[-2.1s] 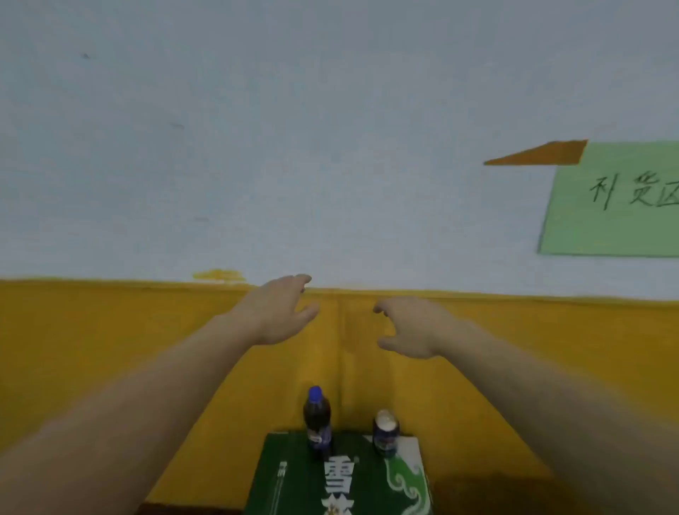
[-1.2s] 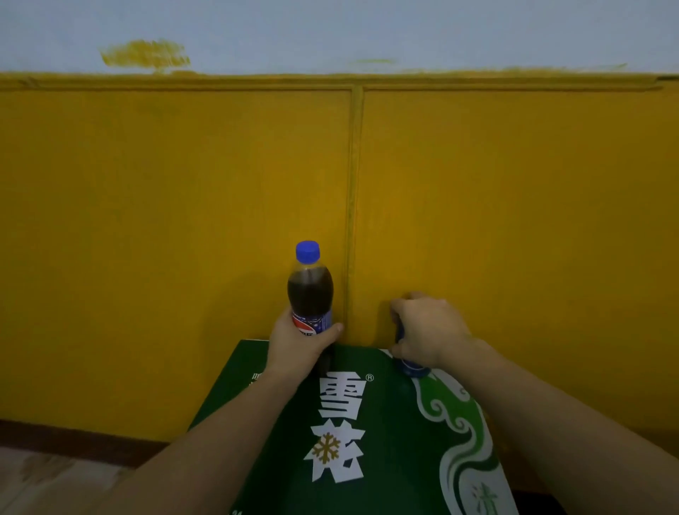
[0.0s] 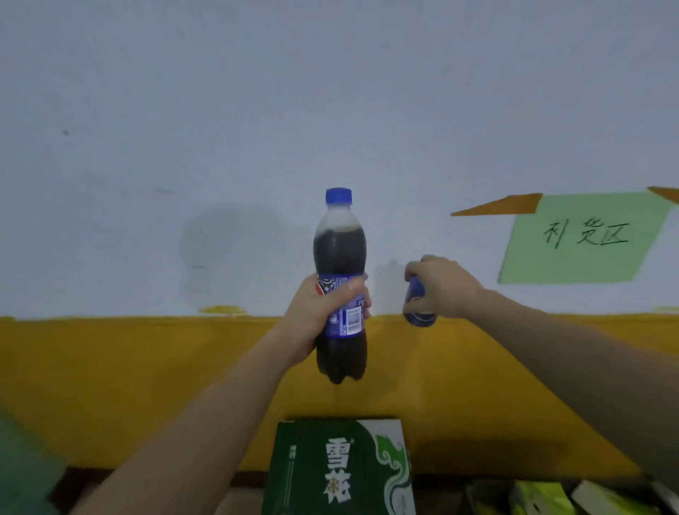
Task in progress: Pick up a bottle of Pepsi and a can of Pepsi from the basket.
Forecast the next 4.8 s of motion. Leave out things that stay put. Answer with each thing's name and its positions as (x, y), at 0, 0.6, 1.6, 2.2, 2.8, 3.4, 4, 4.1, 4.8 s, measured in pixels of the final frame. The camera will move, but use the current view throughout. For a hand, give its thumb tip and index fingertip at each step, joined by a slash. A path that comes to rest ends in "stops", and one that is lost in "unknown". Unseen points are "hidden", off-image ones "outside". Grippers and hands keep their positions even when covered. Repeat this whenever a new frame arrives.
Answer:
Pepsi bottle with blue cap: (341, 289) (599, 168) hidden hidden hidden hidden hidden hidden hidden
blue Pepsi can: (419, 301) (624, 271) hidden hidden hidden hidden hidden hidden hidden
left hand: (367, 291)/(364, 284) (525, 173)/(509, 200) unknown
right hand: (404, 309)/(409, 282) (567, 283)/(578, 239) unknown

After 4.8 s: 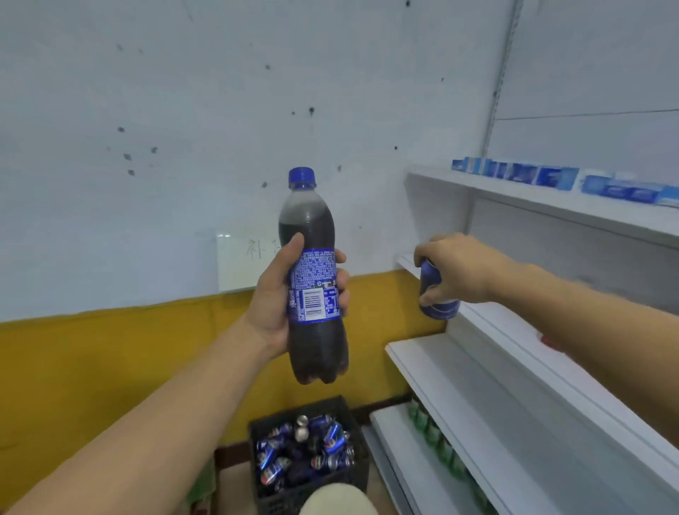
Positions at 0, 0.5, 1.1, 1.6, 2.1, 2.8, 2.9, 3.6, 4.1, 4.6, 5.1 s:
Pepsi bottle with blue cap: (312, 278) (204, 254) (188, 247) (277, 237) (332, 225) (230, 208) (230, 208) (267, 301) (301, 350) (376, 402) (456, 446)
blue Pepsi can: (438, 290) (326, 265) (309, 259) (354, 256) (382, 244) (298, 231) (296, 229) (295, 306) (339, 341) (445, 411) outside
left hand: (315, 243)/(346, 265) (203, 223)/(240, 242) (184, 218)/(222, 236) (275, 211)/(298, 229) (330, 206)/(342, 220) (229, 195)/(245, 207) (229, 195)/(245, 207) (266, 292)/(276, 296) (299, 339)/(310, 341) (375, 383)/(392, 390) (467, 428)/(486, 446)
right hand: (417, 302)/(419, 270) (310, 275)/(313, 246) (292, 268)/(295, 239) (337, 265)/(340, 235) (371, 252)/(368, 230) (289, 237)/(290, 222) (288, 235)/(288, 221) (289, 313)/(285, 299) (331, 348)/(331, 332) (434, 413)/(441, 394) outside/(561, 497)

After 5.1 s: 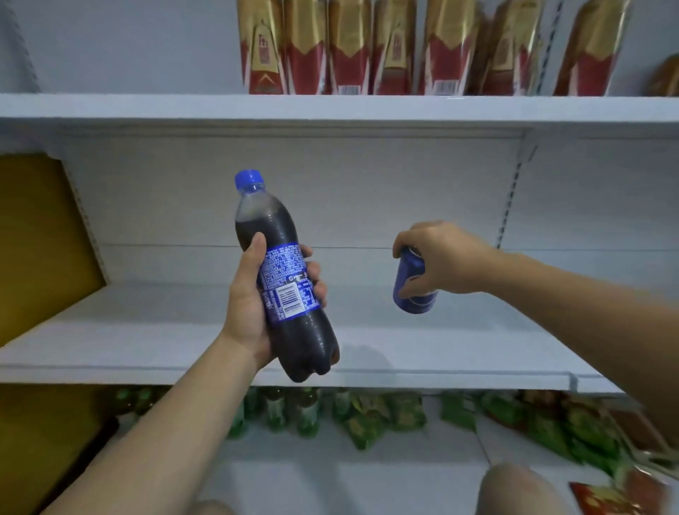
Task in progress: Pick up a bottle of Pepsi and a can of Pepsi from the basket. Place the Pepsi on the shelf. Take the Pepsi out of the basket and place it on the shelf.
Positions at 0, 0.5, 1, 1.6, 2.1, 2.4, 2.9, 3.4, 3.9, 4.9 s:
Pepsi bottle with blue cap: (284, 278) (376, 256) (369, 259) stops
blue Pepsi can: (415, 280) (441, 286) (420, 281) hidden hidden hidden hidden hidden hidden hidden
left hand: (276, 239)/(313, 259) (396, 254)/(384, 251) (386, 261)/(369, 248) (311, 212)/(315, 210) outside unknown
right hand: (402, 295)/(398, 259) (432, 288)/(434, 265) (411, 281)/(413, 256) (369, 245)/(375, 220) (37, 345)/(46, 272) outside outside outside outside outside

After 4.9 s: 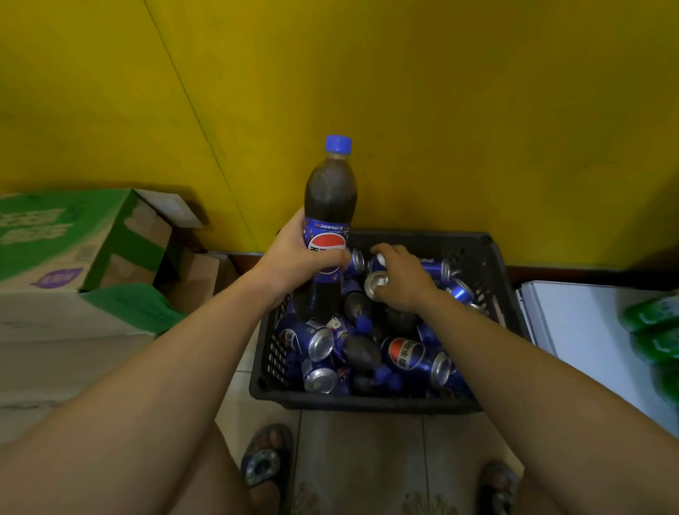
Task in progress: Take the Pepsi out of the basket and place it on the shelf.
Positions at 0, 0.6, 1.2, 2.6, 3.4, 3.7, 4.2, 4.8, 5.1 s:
Pepsi bottle with blue cap: (327, 231) (350, 219) hidden hidden hidden hidden hidden hidden hidden
blue Pepsi can: (377, 287) (411, 267) hidden hidden hidden hidden hidden hidden hidden
blue Pepsi can: (314, 289) (314, 289) (314, 289) (314, 289) (314, 289) (314, 289) (314, 289) (324, 284) (346, 274)
blue Pepsi can: (459, 328) (459, 328) (459, 328) (459, 328) (459, 328) (459, 328) (459, 328) (433, 333) (439, 314)
left hand: (351, 261)/(334, 222) (374, 180)/(376, 217) unknown
right hand: (375, 285)/(375, 251) (404, 280)/(405, 240) unknown

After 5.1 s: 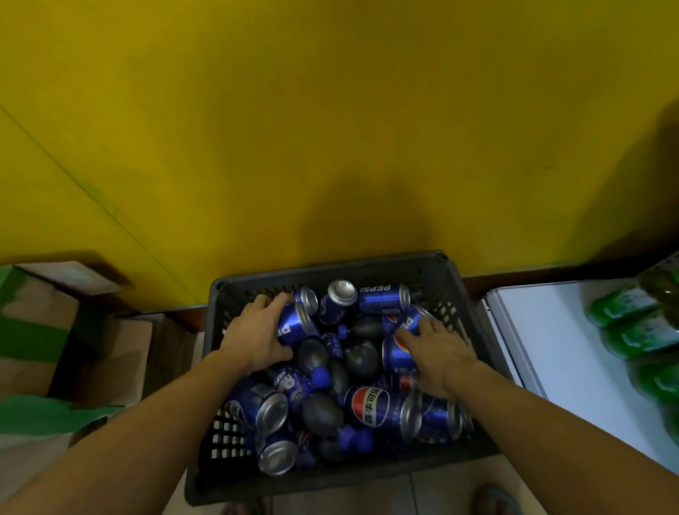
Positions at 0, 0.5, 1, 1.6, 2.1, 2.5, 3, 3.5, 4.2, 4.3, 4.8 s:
blue Pepsi can: (292, 324) (444, 299) hidden hidden hidden hidden hidden hidden hidden hidden hidden
blue Pepsi can: (403, 351) (555, 317) hidden hidden hidden hidden hidden hidden hidden hidden hidden
blue Pepsi can: (258, 406) (258, 406) (258, 406) (258, 406) (258, 406) (258, 406) (258, 406) (258, 406) (262, 412) (261, 409) (237, 371)
Pepsi bottle with blue cap: (313, 405) (313, 405) (313, 405) (313, 405) (313, 405) (313, 405) (313, 405) (313, 405) (295, 392) (294, 391) (288, 393)
left hand: (295, 356)/(293, 300) (457, 289)/(411, 202) unknown
right hand: (420, 379)/(398, 327) (561, 361)/(546, 267) unknown

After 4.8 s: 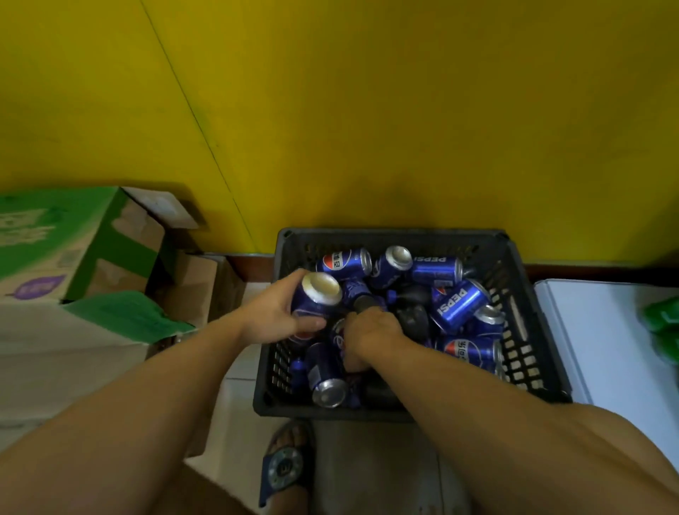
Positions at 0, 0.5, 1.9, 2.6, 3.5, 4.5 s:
blue Pepsi can: (313, 305) (556, 260) hidden hidden hidden hidden
Pepsi bottle with blue cap: (346, 338) (647, 314) hidden hidden hidden hidden
blue Pepsi can: (438, 368) (438, 368) (438, 368) (438, 368) (438, 368) (386, 286)
left hand: (324, 326)/(323, 286) (603, 231)/(520, 177) unknown
right hand: (354, 362)/(358, 322) (597, 336)/(615, 271) unknown

